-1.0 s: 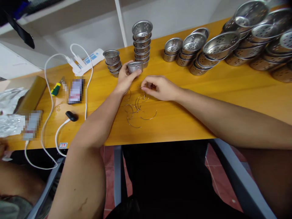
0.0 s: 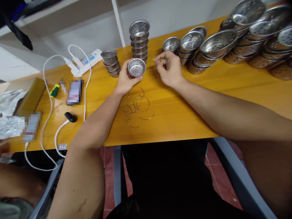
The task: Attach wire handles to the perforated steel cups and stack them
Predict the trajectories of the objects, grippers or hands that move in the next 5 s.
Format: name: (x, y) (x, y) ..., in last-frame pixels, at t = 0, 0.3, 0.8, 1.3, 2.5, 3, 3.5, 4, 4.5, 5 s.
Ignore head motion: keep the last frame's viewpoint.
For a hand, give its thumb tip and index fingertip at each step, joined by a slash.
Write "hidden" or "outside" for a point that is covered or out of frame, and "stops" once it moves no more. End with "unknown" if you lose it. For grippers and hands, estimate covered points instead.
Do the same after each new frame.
small perforated steel cup: (136, 68) (136, 69) (138, 71) (143, 74) (142, 75) (141, 75) (139, 72) (140, 72) (140, 73) (142, 74)
curved wire handle: (155, 61) (153, 62) (149, 64) (150, 67) (145, 74) (144, 74) (144, 67) hidden hidden hidden
left hand: (144, 78)/(136, 59) (143, 79)/(135, 61) (144, 79)/(139, 64) (148, 82)/(142, 67) (149, 85)/(145, 69) (148, 86)/(145, 68) (146, 80)/(139, 63) (148, 79)/(141, 62) (148, 81)/(141, 62) (147, 83)/(144, 66)
right hand: (154, 60)/(156, 62) (153, 61)/(155, 63) (147, 64)/(152, 67) (143, 68)/(149, 70) (142, 73)/(149, 73) (142, 77)/(147, 75) (142, 80)/(143, 66) (142, 82)/(138, 76) (142, 82)/(138, 77) (140, 83)/(137, 81)

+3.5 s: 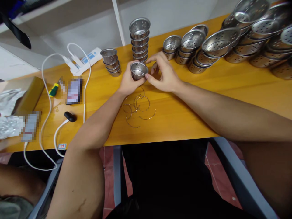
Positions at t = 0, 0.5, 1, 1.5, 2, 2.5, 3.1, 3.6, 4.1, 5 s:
small perforated steel cup: (139, 71) (140, 71) (141, 71) (143, 72) (157, 68) (176, 62) stops
small perforated steel cup: (109, 55) (109, 55) (109, 55) (109, 55) (109, 55) (108, 56) (120, 53) (132, 63) (134, 64) (132, 68)
curved wire handle: hidden hidden hidden hidden hidden hidden hidden hidden (136, 103) (155, 57)
left hand: (146, 79)/(139, 62) (148, 78)/(141, 61) (148, 80)/(141, 61) (148, 82)/(144, 65) (146, 79)/(141, 64) (118, 55)/(96, 51) (128, 66)/(112, 46) (137, 73)/(126, 54) (138, 74)/(129, 56) (141, 75)/(130, 60)
right hand: (143, 80)/(143, 65) (142, 81)/(138, 75) (142, 82)/(138, 76) (140, 82)/(137, 80) (145, 72)/(151, 70) (146, 78)/(146, 76) (144, 105)/(134, 91) (134, 130)/(125, 102) (136, 103)/(137, 105) (151, 58)/(152, 60)

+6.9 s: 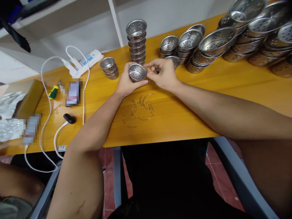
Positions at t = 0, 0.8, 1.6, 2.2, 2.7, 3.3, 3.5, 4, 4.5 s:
small perforated steel cup: (137, 73) (135, 75) (137, 76) (135, 73) (136, 73) (136, 72) (140, 74) (168, 57) (167, 59)
curved wire handle: (146, 66) (141, 71) (141, 75) (141, 68) hidden hidden hidden hidden hidden
left hand: (145, 86)/(137, 65) (142, 82)/(139, 71) (146, 86)/(140, 70) (143, 81)/(135, 65) (143, 82)/(136, 64) (144, 82)/(136, 64) (143, 87)/(137, 62) (142, 81)/(138, 64) (143, 80)/(140, 65)
right hand: (140, 72)/(144, 72) (141, 72)/(141, 72) (139, 79)/(144, 75) (138, 83)/(138, 67) (137, 85)/(136, 76) (137, 86)/(135, 70) (136, 88)/(136, 63) (164, 68)/(165, 47) (166, 70)/(168, 64)

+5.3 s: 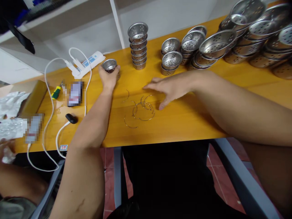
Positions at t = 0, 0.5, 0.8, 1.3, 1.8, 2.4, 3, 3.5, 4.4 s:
small perforated steel cup: (109, 66) (112, 65) (112, 65) (113, 65) (111, 64) (131, 69) (132, 70) (134, 69) (138, 74)
curved wire handle: hidden hidden (137, 106) (135, 100) (139, 77) (147, 68) stops
left hand: (119, 64)/(105, 63) (120, 61)/(113, 64) unknown
right hand: (160, 108)/(144, 89) (140, 114)/(134, 109) (139, 107)/(141, 109) (137, 100)/(138, 102) (136, 78)/(141, 80) (142, 69)/(147, 70) (143, 69)/(145, 69) (142, 70)/(146, 69) (140, 71)/(146, 71)

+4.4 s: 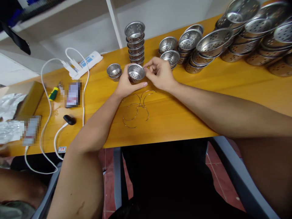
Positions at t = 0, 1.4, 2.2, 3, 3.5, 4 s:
curved wire handle: (144, 68) (144, 69) (140, 74) (140, 71) hidden hidden
left hand: (144, 88)/(136, 64) (145, 90)/(141, 69) (143, 86)/(140, 70) (141, 84)/(137, 68) (138, 81)/(133, 63) (139, 81)/(133, 61)
right hand: (138, 71)/(144, 71) (138, 72)/(144, 71) (138, 77)/(144, 75) (136, 82)/(140, 71) (136, 82)/(136, 73) (135, 83)/(135, 73)

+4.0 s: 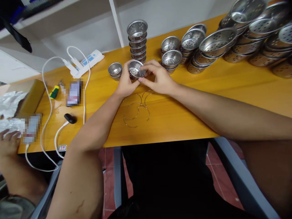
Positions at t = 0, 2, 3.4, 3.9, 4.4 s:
small perforated steel cup: (136, 70) (173, 53) stops
short stack of perforated steel cups: (115, 71) (115, 71) (119, 69) stops
curved wire handle: hidden hidden (142, 109) (138, 104) (138, 100)
left hand: (141, 80)/(135, 60) (142, 73)/(133, 55) (127, 73)/(116, 65) (131, 72)/(119, 65) (130, 72)/(118, 63)
right hand: (136, 83)/(137, 72) (157, 59)/(164, 51) (138, 104)/(133, 99) (136, 102)/(137, 98) (139, 95)/(138, 97)

